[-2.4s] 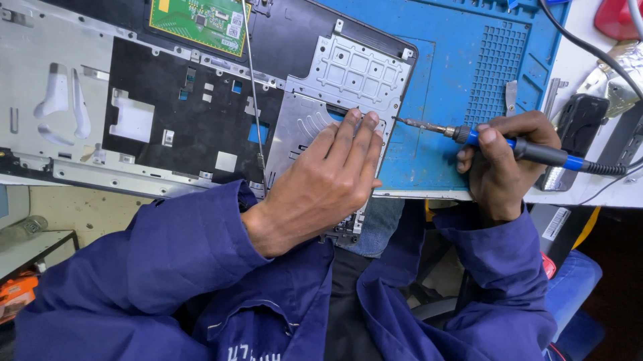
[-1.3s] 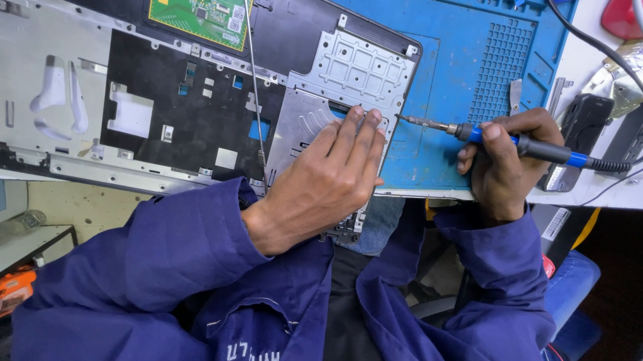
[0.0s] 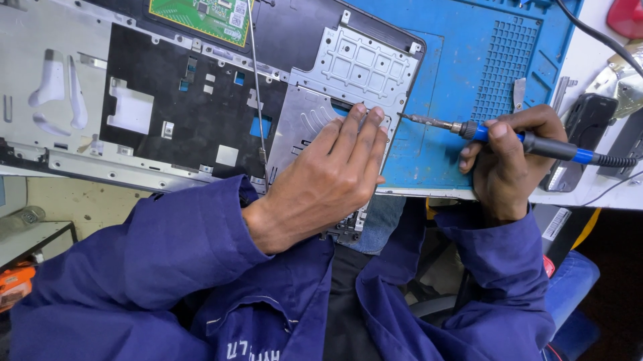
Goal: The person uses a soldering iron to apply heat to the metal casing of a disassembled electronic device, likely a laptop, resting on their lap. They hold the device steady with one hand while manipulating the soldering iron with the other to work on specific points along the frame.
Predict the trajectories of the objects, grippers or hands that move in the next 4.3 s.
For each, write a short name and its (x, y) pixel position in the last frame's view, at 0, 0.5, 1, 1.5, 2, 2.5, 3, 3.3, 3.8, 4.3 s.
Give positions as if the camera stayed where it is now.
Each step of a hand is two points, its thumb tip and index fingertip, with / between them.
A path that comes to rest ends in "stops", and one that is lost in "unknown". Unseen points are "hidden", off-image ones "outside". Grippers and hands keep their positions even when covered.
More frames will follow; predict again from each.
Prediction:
blue and grey soldering iron: (512, 140) (513, 140) (514, 139) (513, 139) (511, 140) (509, 139) (530, 135) (533, 130) (523, 130) (507, 127)
black and silver laptop casing: (197, 92) (197, 90) (197, 92) (196, 92) (197, 92) (197, 92) (202, 101) (205, 107) (200, 122) (184, 109)
left hand: (384, 172)/(381, 125) (385, 172)/(382, 126) (386, 172)/(381, 125) (384, 170)/(381, 125) (385, 171)/(381, 125) (384, 171)/(381, 125) (396, 164)/(392, 114) (405, 160)/(391, 117) (391, 159)/(396, 117) (386, 179)/(381, 114)
right hand: (495, 119)/(500, 132) (495, 119)/(498, 132) (495, 118)/(501, 132) (486, 131)/(498, 130) (480, 131)/(493, 131) (481, 127)/(493, 128) (511, 123)/(518, 123) (516, 115)/(524, 117) (507, 114)/(512, 112) (488, 118)/(493, 108)

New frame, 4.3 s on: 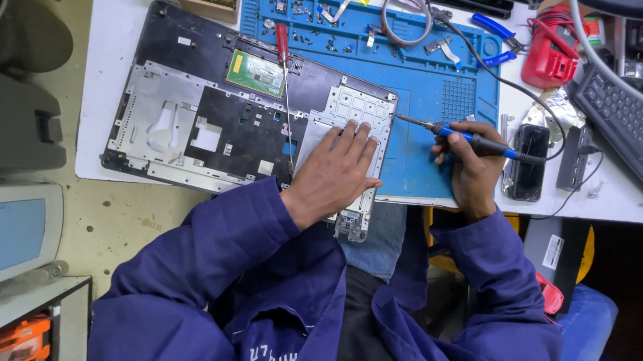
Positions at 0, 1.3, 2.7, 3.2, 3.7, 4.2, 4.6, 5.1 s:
blue and grey soldering iron: (464, 138) (454, 155) (483, 134) (488, 137) (489, 136) (484, 150) (477, 152) (480, 155)
black and silver laptop casing: (251, 120) (249, 120) (276, 121) (277, 124) (281, 114) stops
left hand: (383, 183)/(374, 136) (382, 182)/(373, 136) (376, 247)/(393, 180) (374, 188)/(369, 126) (396, 254)/(394, 197) (219, 329)/(233, 292) (261, 293)/(282, 266) (372, 140)/(380, 120)
right hand: (449, 133)/(452, 127) (437, 148)/(442, 143) (476, 131)/(472, 122) (471, 131)/(472, 125) (467, 131)/(474, 136) (485, 148)/(474, 147) (470, 149)/(467, 148) (464, 154)/(463, 151)

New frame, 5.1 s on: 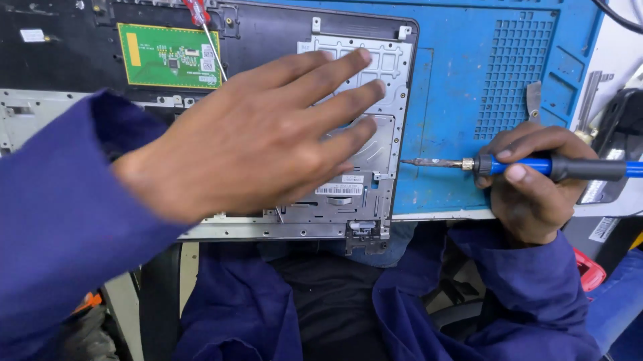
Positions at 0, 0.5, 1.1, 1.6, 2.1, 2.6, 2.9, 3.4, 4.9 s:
blue and grey soldering iron: (532, 167) (519, 163) (515, 165) (513, 165) (511, 156) (512, 150) (516, 152) (524, 157) (519, 158)
left hand: (349, 162)/(363, 126) (358, 142)/(369, 99) (358, 139)/(363, 98) (357, 138)/(361, 98) (356, 140)/(360, 99) (356, 143)/(359, 101) (354, 143)/(360, 101) (350, 144)/(358, 107) (351, 146)/(347, 112)
right hand: (505, 165)/(504, 156) (514, 160)/(510, 155) (506, 164)/(505, 158) (506, 161)/(505, 155) (509, 149)/(508, 146) (508, 143)/(507, 142) (501, 145)/(502, 144) (498, 145)/(498, 148) (500, 150)/(499, 149)

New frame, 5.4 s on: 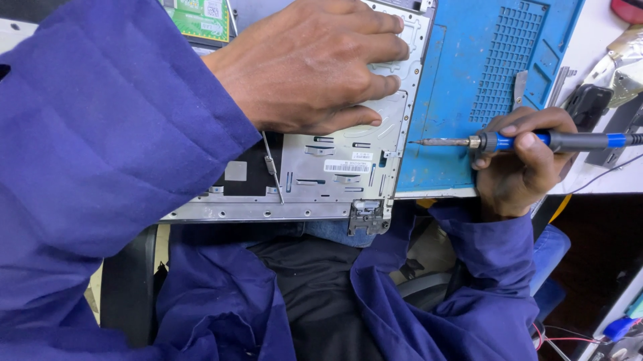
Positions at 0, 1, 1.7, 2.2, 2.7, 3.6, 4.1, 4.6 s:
blue and grey soldering iron: (527, 142) (527, 125) stops
right hand: (515, 133)/(511, 135) (526, 119)/(520, 116) stops

